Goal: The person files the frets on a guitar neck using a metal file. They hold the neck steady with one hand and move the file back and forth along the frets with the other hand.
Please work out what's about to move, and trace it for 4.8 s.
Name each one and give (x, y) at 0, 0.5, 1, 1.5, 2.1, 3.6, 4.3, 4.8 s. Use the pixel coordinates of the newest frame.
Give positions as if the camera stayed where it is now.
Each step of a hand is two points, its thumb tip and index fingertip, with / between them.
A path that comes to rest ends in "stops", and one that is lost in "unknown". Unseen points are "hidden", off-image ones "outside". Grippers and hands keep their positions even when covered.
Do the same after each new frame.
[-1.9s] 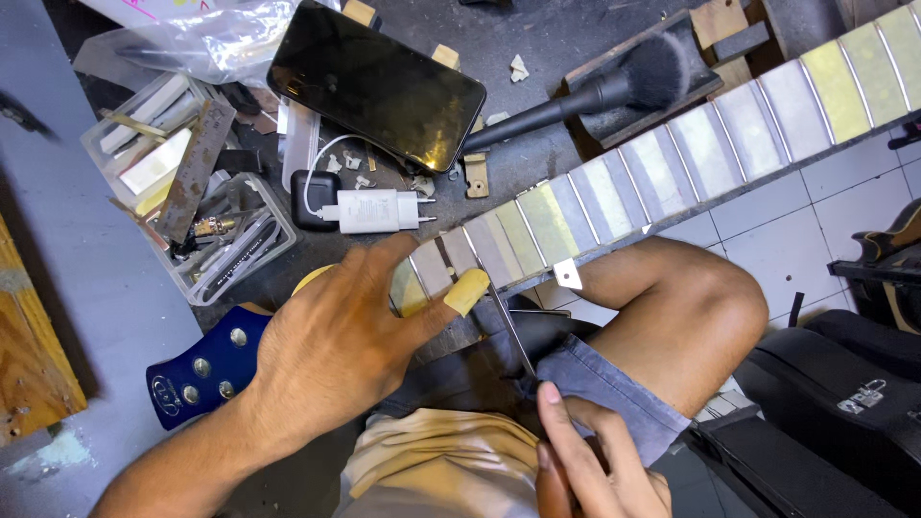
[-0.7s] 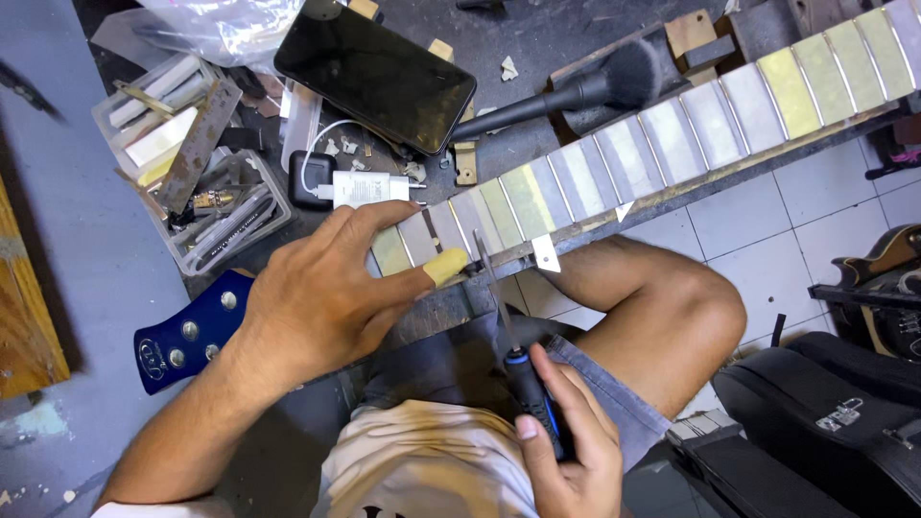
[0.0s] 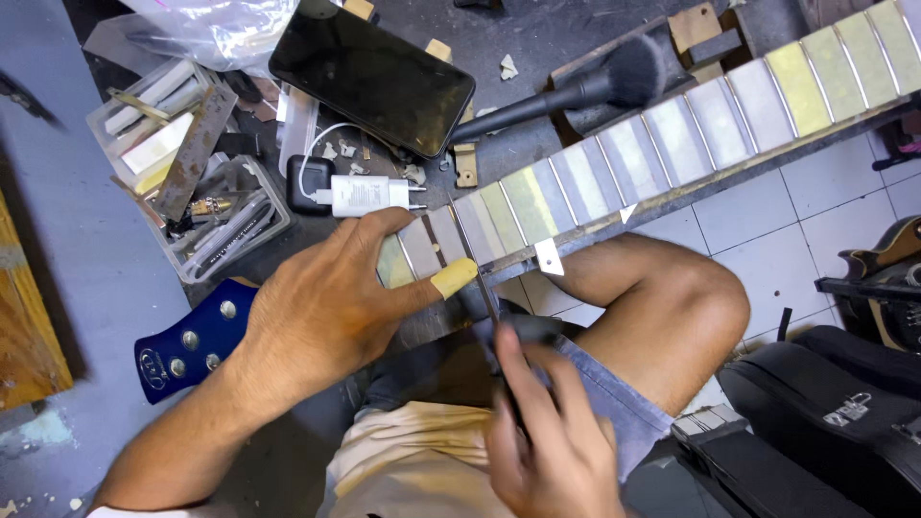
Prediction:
metal file with black and blue handle: (497, 325) (494, 312) (491, 310) (512, 365) (481, 282) (481, 286) (515, 372) (494, 320)
left hand: (394, 291)/(447, 271) (428, 294)/(428, 253) (433, 281)/(405, 217) (430, 297)/(411, 226) (432, 305)/(414, 242) (415, 304)/(426, 290) (426, 297)/(406, 231) (422, 297)/(421, 275)
right hand: (497, 397)/(495, 334) (511, 388)/(519, 320) (497, 394)/(503, 321) (524, 419)/(519, 357) (492, 375)/(500, 299) (502, 362)/(504, 288) (552, 418)/(538, 363) (528, 388)/(517, 332)

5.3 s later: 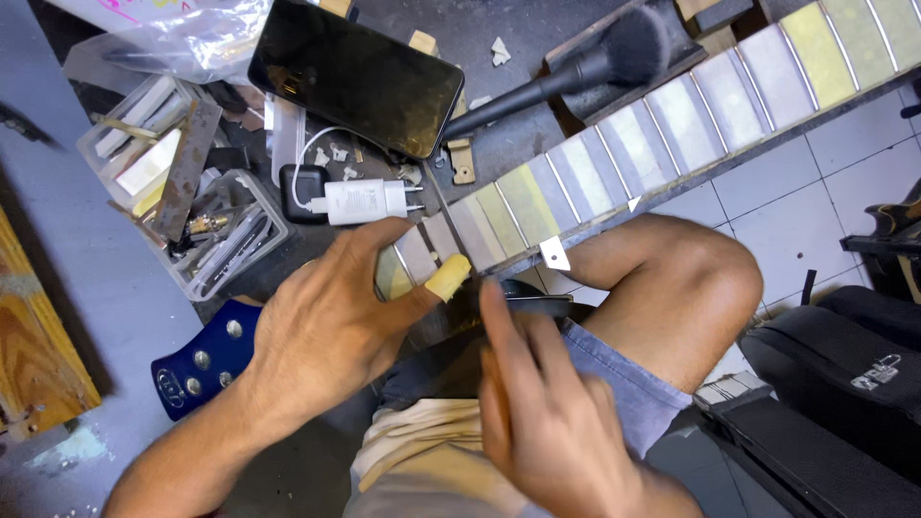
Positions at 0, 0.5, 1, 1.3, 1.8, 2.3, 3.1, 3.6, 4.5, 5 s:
metal file with black and blue handle: (472, 276) (481, 295) (477, 277) (493, 302) (490, 297) (494, 297) (527, 320) (499, 328) (492, 305) (519, 364)
left hand: (420, 312)/(423, 294) (422, 308)/(431, 294) (427, 309)/(416, 256) (427, 302)/(398, 232) (419, 312)/(436, 284) (412, 306)/(428, 292) (412, 304)/(423, 302) (427, 305)/(403, 230) (421, 306)/(426, 294) (433, 314)/(426, 281)
right hand: (494, 376)/(496, 300) (500, 381)/(501, 308) (493, 362)/(501, 276) (532, 375)/(541, 293) (516, 371)/(521, 294) (509, 372)/(516, 294) (548, 392)/(556, 319) (547, 420)/(512, 347) (524, 394)/(519, 315) (540, 438)/(541, 367)

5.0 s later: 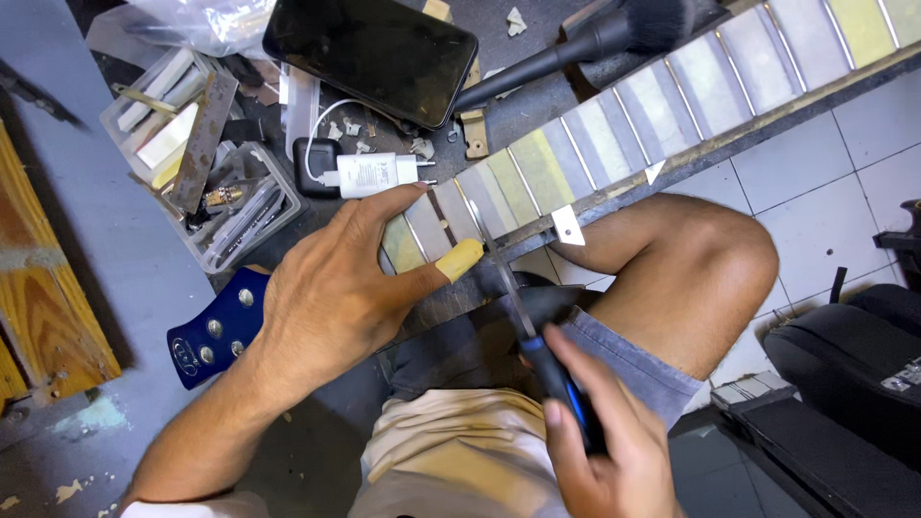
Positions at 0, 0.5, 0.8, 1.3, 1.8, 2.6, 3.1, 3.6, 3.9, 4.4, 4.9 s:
metal file with black and blue handle: (527, 331) (530, 303) (520, 335) (489, 254) (484, 283) (515, 323) (519, 332) (482, 242) (493, 263) (509, 303) (527, 336)
left hand: (439, 280)/(432, 246) (438, 280)/(425, 277) (431, 266)/(435, 269) (388, 272)/(460, 245) (439, 266)/(406, 203) (439, 269)/(420, 198) (443, 264)/(415, 196) (405, 272)/(456, 241) (415, 276)/(466, 241) (401, 262)/(455, 234) (421, 267)/(450, 235)
right hand: (547, 405)/(549, 335) (545, 370)/(545, 317) (531, 399)/(525, 350) (505, 348)/(506, 273) (500, 356)/(506, 286) (525, 381)/(515, 329) (559, 386)/(532, 334) (504, 347)/(502, 262) (505, 368)/(511, 285) (507, 395)/(507, 308) (547, 405)/(524, 349)

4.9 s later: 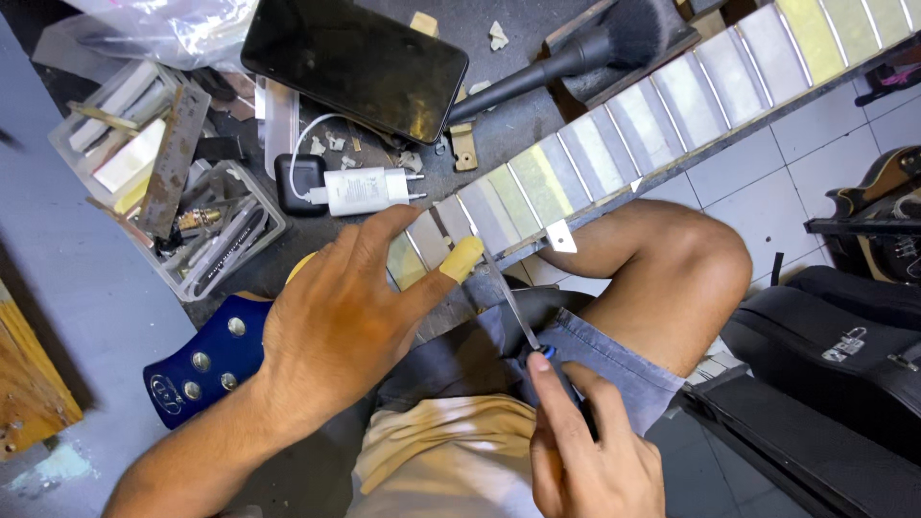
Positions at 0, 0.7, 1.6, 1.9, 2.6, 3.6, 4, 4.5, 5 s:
metal file with black and blue handle: (534, 345) (494, 274) (506, 317) (533, 341) (528, 347) (518, 329) (487, 261) (503, 297) (536, 349)
left hand: (425, 283)/(455, 251) (423, 297)/(434, 266) (438, 281)/(410, 219) (429, 278)/(444, 252) (424, 287)/(449, 260) (426, 278)/(453, 262) (413, 289)/(444, 268) (420, 299)/(435, 264) (406, 297)/(442, 270)
right hand: (556, 410)/(534, 359) (512, 378)/(511, 291) (521, 391)/(517, 323) (553, 401)/(545, 348) (545, 420)/(529, 357) (534, 394)/(531, 344) (507, 365)/(508, 284) (523, 366)/(524, 301) (560, 400)/(548, 358)

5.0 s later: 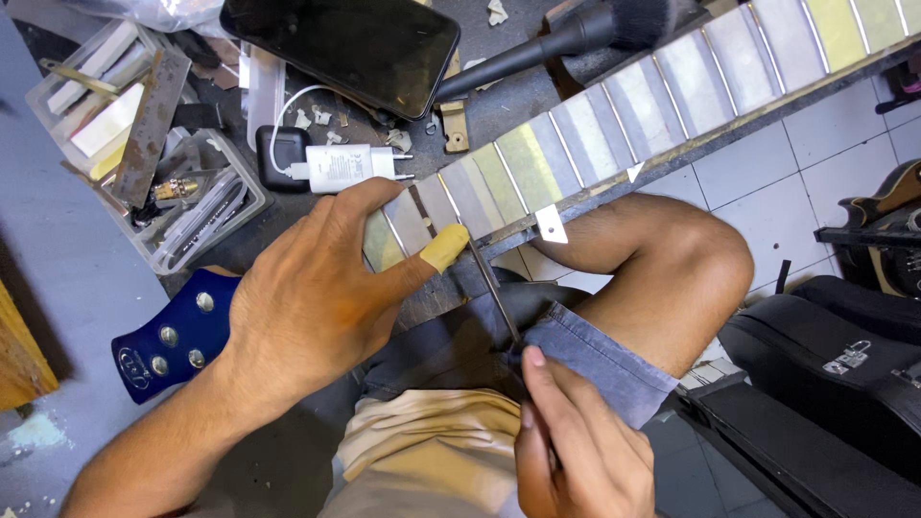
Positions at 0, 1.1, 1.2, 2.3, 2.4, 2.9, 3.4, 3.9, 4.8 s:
metal file with black and blue handle: (517, 342) (506, 330) (513, 333) (510, 299) (508, 301) (510, 309) (534, 307) (537, 330) (502, 325)
left hand: (386, 282)/(425, 255) (396, 271)/(418, 273) (390, 273)/(426, 267) (319, 222)/(327, 215) (328, 227)/(335, 212) (358, 242)/(333, 232) (361, 247)/(332, 239) (413, 288)/(395, 248) (385, 267)/(427, 262)
right hand: (539, 397)/(529, 351) (531, 402)/(519, 352) (536, 409)/(517, 355) (530, 373)/(548, 312) (528, 375)/(544, 313) (528, 376)/(540, 319) (544, 377)/(566, 322) (561, 402)/(574, 338) (518, 398)/(507, 343)

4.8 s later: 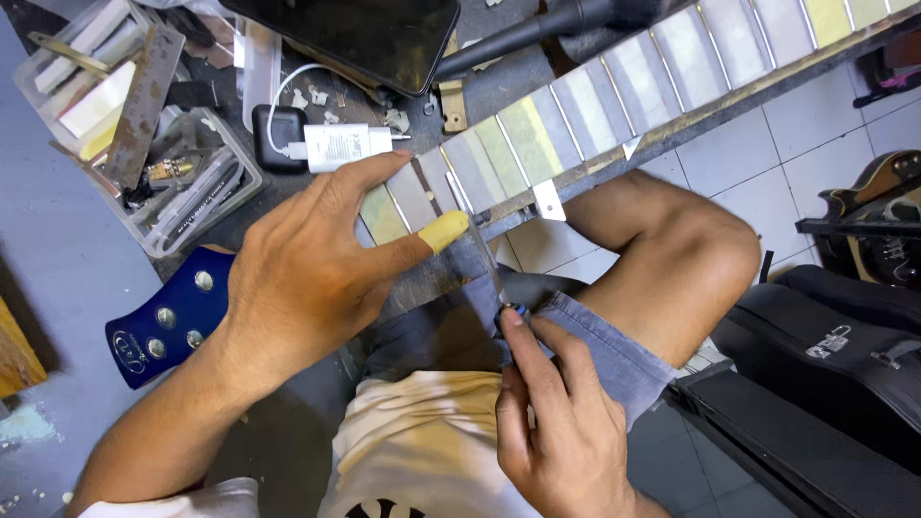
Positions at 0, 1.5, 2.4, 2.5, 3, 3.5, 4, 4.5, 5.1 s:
metal file with black and blue handle: (504, 301) (504, 305) (493, 273) (499, 299) (545, 260) (530, 317) (483, 224) (527, 318) (503, 252)
left hand: (387, 246)/(430, 239) (401, 253)/(429, 226) (383, 254)/(427, 232) (396, 243)/(428, 239) (406, 243)/(413, 247) (440, 245)/(405, 169) (425, 241)/(431, 216) (434, 238)/(420, 225) (431, 238)/(429, 230)
right hand: (520, 372)/(510, 317) (520, 371)/(516, 311) (507, 352)/(505, 284) (513, 387)/(509, 310) (557, 333)/(566, 263) (583, 352)/(556, 303) (523, 304)/(512, 225) (553, 366)/(536, 308) (545, 306)/(523, 251)

